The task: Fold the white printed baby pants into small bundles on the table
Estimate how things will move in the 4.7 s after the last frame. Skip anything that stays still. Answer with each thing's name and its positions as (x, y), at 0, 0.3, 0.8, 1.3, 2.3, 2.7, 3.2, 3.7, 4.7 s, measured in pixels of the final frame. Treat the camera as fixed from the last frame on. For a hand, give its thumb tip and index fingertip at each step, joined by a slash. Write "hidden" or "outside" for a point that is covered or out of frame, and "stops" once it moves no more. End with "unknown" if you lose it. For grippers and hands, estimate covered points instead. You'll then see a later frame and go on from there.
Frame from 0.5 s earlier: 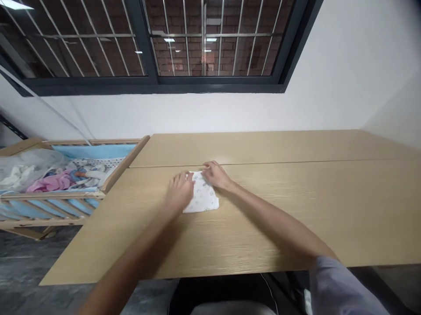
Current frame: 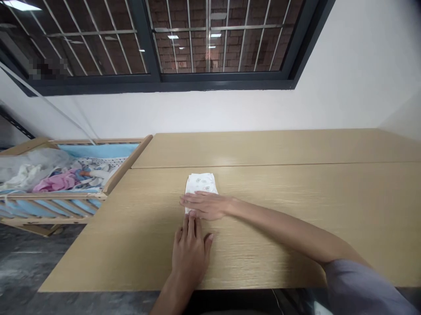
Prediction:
white printed baby pants: (201, 190) (202, 198) (200, 196) (203, 193) (204, 181) (205, 183) (206, 182) (210, 185) (207, 194)
left hand: (207, 233)/(198, 218) (205, 233)/(198, 217) (187, 221)/(194, 215) (189, 209)/(191, 212) (212, 189)/(204, 173) (208, 191)/(199, 175) (198, 191)/(201, 182) (205, 188)/(199, 180) (221, 222)/(213, 205)
right hand: (190, 215)/(179, 204) (196, 185)/(189, 176) (211, 222)/(208, 209) (218, 205)/(215, 207) (206, 192)/(200, 179) (213, 192)/(209, 178) (216, 190)/(209, 175) (215, 173)/(216, 162) (211, 199)/(200, 190)

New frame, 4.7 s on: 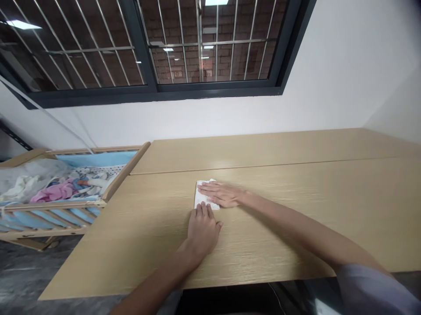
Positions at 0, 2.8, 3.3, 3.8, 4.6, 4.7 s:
white printed baby pants: (205, 196) (145, 309) (153, 300) (169, 280) (205, 201) (205, 201)
right hand: (208, 201)/(197, 193) (166, 307)/(155, 275) unknown

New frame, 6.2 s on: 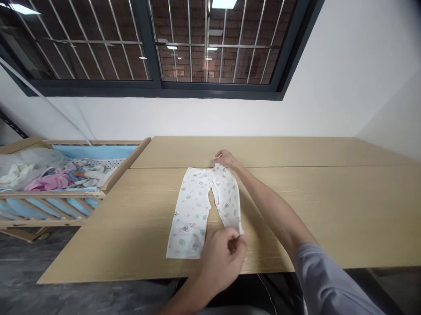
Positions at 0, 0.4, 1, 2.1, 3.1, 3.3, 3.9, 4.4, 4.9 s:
white printed baby pants: (203, 201) (191, 215) (188, 218) (190, 214) (197, 196) (197, 191) (196, 189) (197, 194) (195, 190)
left hand: (243, 237)/(240, 257) (175, 252)/(173, 273) (187, 277)/(186, 256) (176, 274)/(183, 255) (183, 180)/(188, 180) (188, 170)/(190, 173) (203, 225)/(196, 218) (197, 221)/(193, 211) (187, 213)/(190, 210)
right hand: (215, 162)/(216, 157) (192, 165)/(192, 159) (164, 220)/(157, 202) (188, 196)/(183, 189) (207, 178)/(203, 180) (205, 170)/(202, 173) (182, 215)/(169, 205) (189, 183)/(183, 174) (201, 190)/(198, 184)

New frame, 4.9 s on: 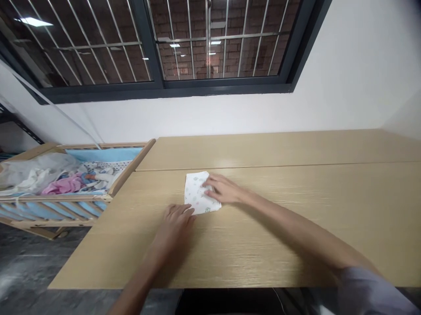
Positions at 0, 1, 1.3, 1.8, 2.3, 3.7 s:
left hand: (192, 218)/(195, 215) (189, 183)/(191, 187) (193, 182)/(190, 177) (210, 200)/(200, 184) (203, 205)/(201, 190) (218, 225)/(203, 209)
right hand: (205, 194)/(202, 187) (216, 180)/(215, 184) (211, 179)/(210, 179) (209, 202)/(207, 183) (213, 204)/(208, 184) (202, 209)/(191, 201)

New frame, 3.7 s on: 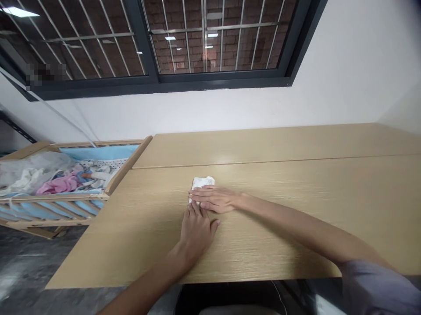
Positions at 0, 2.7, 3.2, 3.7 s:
white printed baby pants: (203, 189) (138, 300) outside (168, 288)
right hand: (200, 205)/(189, 198) outside/(128, 300) outside (200, 237)/(198, 222)

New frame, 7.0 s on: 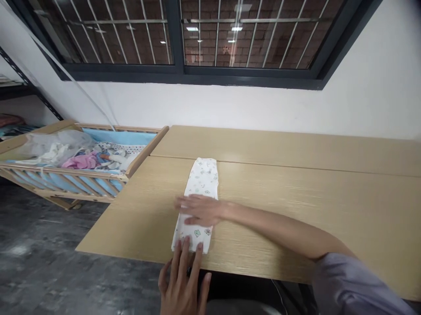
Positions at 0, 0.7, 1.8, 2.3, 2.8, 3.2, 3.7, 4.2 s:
white printed baby pants: (198, 203) (199, 206) (209, 189) (210, 187) (209, 186) (208, 192) (209, 186) (207, 177)
left hand: (199, 273)/(203, 247) (185, 258)/(192, 242) (201, 167)/(203, 167) (202, 175)/(201, 171) (217, 224)/(208, 209) (208, 218)/(207, 208) (193, 207)/(197, 208) (195, 167)/(196, 170)
right hand: (185, 225)/(173, 210) (196, 188)/(191, 184) (216, 169)/(217, 169) (214, 167)/(213, 164) (197, 199)/(188, 190) (202, 178)/(196, 168) (225, 206)/(218, 204) (220, 168)/(218, 165)

